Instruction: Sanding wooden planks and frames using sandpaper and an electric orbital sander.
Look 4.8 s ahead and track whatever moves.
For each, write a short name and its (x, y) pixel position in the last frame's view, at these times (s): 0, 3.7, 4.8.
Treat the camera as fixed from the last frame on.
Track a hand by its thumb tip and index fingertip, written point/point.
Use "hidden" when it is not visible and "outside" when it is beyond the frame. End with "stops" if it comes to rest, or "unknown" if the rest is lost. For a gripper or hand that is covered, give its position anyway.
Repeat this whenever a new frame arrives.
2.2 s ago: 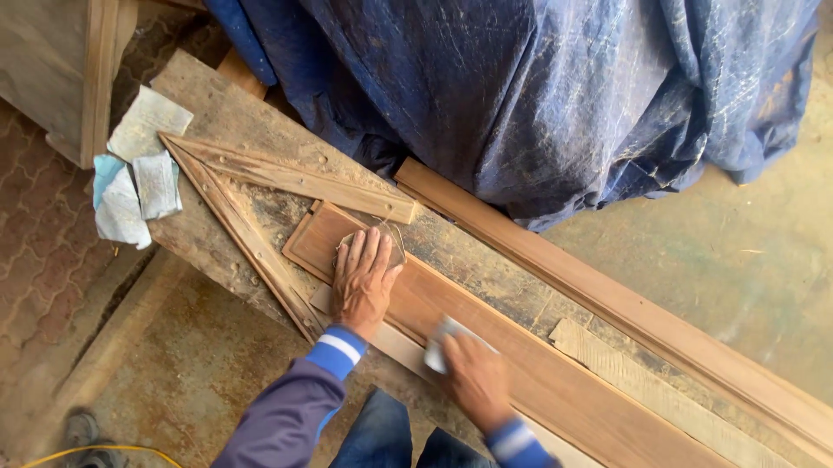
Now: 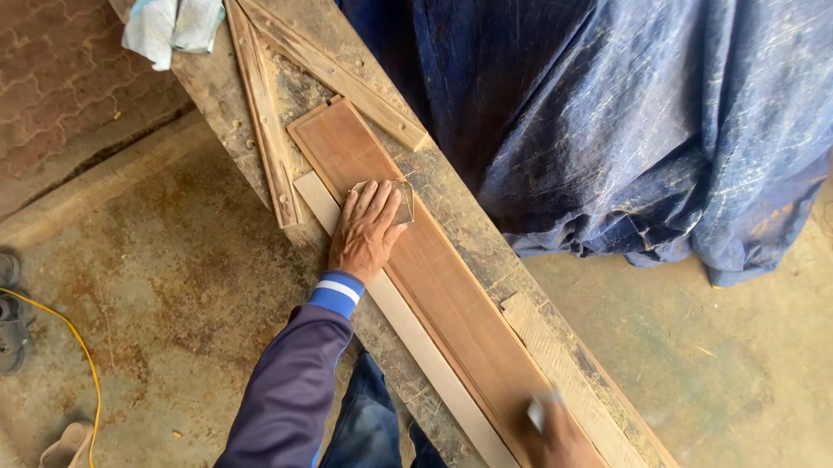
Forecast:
brown sanding pad with frayed edges: (383, 204) (486, 311) (496, 372)
left hand: (404, 225)/(397, 189) (511, 330)/(499, 304) (521, 415)/(523, 386)

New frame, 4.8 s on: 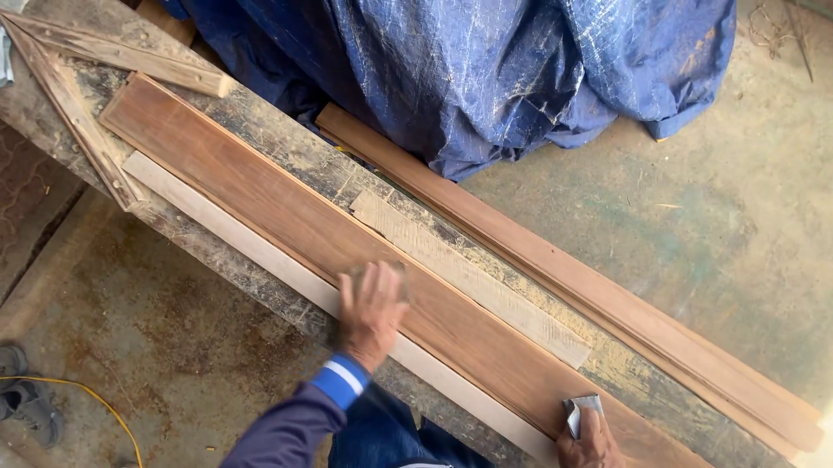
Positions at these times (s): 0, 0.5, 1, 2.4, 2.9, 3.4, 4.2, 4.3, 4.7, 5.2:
brown sanding pad with frayed edges: (380, 282) (342, 246) (161, 137) (84, 156) (84, 155) outside outside outside outside (78, 91)
folded grey-white sandpaper: (583, 412) (462, 325) (349, 245) (90, 82) (124, 101) (273, 208) (80, 106) (98, 121) (129, 137) (305, 229)
left hand: (417, 311)/(411, 284) (368, 269)/(359, 238) (187, 158)/(168, 128) (93, 181)/(102, 155) (89, 177)/(101, 153) outside outside outside outside (90, 111)/(86, 82)

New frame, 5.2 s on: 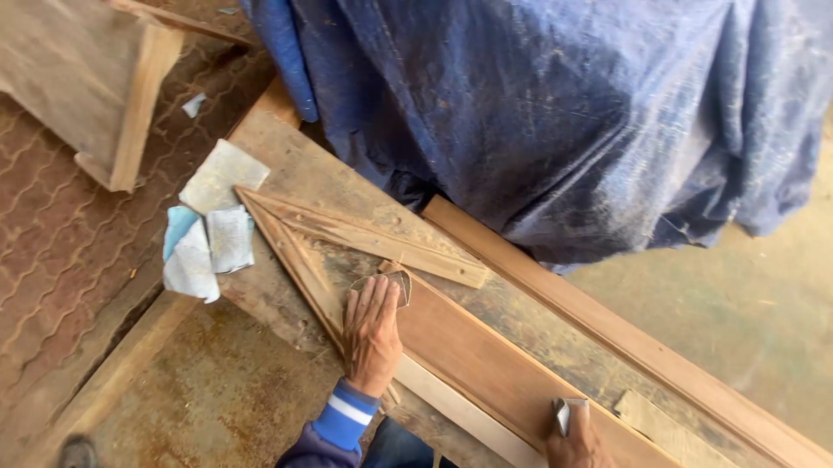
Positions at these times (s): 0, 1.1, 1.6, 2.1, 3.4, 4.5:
brown sanding pad with frayed edges: (383, 289) (495, 343) (489, 330) (502, 410) (408, 346) (457, 298)
folded grey-white sandpaper: (569, 413) hidden hidden hidden (497, 341) (509, 388)
left hand: (392, 308)/(391, 281) (523, 356)/(520, 349) (512, 336)/(515, 332) (508, 439)/(523, 417) (407, 374)/(427, 357) (445, 316)/(474, 308)

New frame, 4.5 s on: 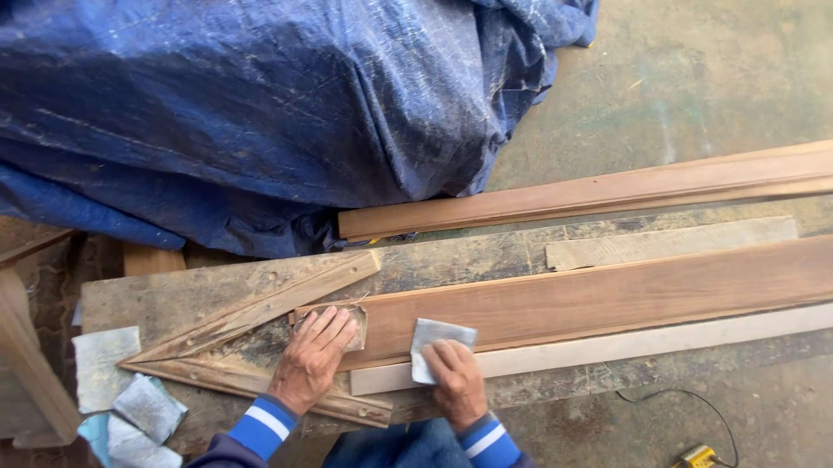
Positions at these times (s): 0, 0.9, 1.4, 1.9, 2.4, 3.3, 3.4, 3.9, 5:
brown sanding pad with frayed edges: (335, 326) (343, 321) (334, 326) (331, 321) (331, 329) (579, 326) (486, 345) (532, 330) (583, 324)
folded grey-white sandpaper: (441, 348) (415, 354) (409, 367) (502, 346) (483, 338) (719, 299) (726, 300) (711, 289) hidden
left hand: (338, 347)/(353, 322) (341, 331)/(352, 323) (334, 338)/(347, 326) (326, 335)/(341, 323) (346, 348)/(351, 323) (589, 356)/(601, 330) (497, 368)/(511, 342) (546, 342)/(555, 329) (542, 322)/(538, 317)
right hand: (470, 369)/(452, 340) (416, 380)/(396, 359) (400, 393)/(382, 372) (483, 370)/(471, 348) (492, 362)/(477, 345) (717, 323)/(707, 298) (718, 318)/(711, 298) (706, 317)/(700, 283) unknown

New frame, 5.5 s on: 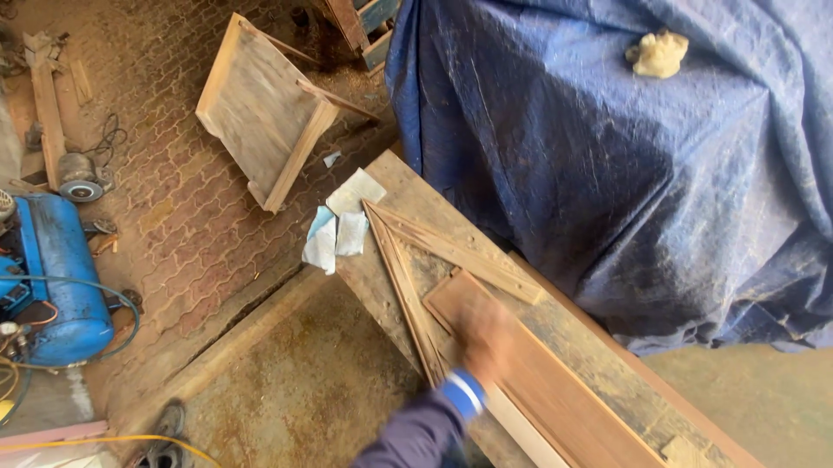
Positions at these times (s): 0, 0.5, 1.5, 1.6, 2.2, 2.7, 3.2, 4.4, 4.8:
brown sanding pad with frayed edges: (479, 316) (435, 313) (383, 287) (386, 290) (380, 293) (381, 292) (379, 292) (377, 294) (370, 292)
folded grey-white sandpaper: hidden hidden (505, 337) (486, 319) (446, 282) (495, 339) (548, 386) hidden (508, 361)
left hand: (501, 327)/(504, 315) (447, 326)/(449, 305) (387, 303)/(395, 280) (388, 306)/(397, 282) (387, 309)/(395, 286) (386, 309)/(396, 286) (384, 311)/(393, 287) (383, 313)/(391, 291) (377, 310)/(388, 289)

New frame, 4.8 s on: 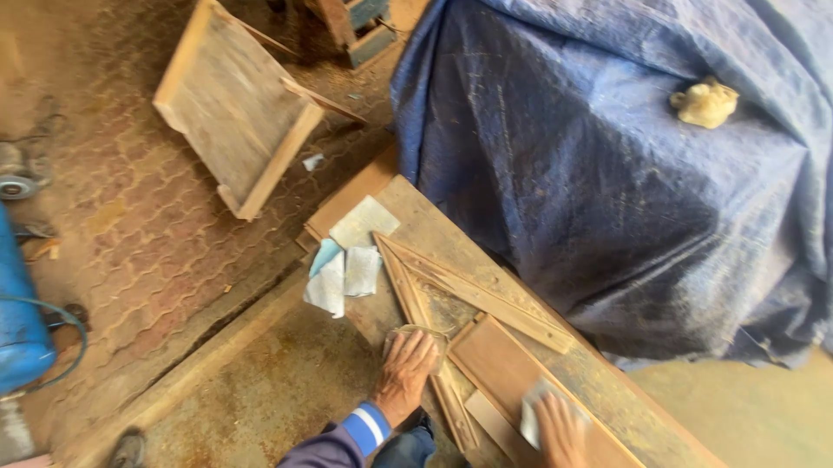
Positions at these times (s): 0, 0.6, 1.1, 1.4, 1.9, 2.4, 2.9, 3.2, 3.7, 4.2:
brown sanding pad with frayed edges: (415, 348) (418, 347) (417, 337) (493, 364) (503, 369) (503, 370) (507, 384) (499, 388) (519, 423) (541, 429)
folded grey-white sandpaper: (551, 412) (558, 397) (552, 422) outside outside outside outside outside outside outside
left hand: (425, 370)/(435, 345) (423, 367)/(437, 344) (422, 361)/(432, 339) (498, 387)/(506, 363) (513, 392)/(512, 366) (511, 393)/(511, 368) (517, 406)/(520, 382) (513, 408)/(514, 381) (539, 442)/(534, 415) (560, 442)/(552, 415)
right hand: (545, 421)/(542, 399) (552, 416)/(551, 385) (554, 445)/(567, 416) outside outside outside outside outside outside outside

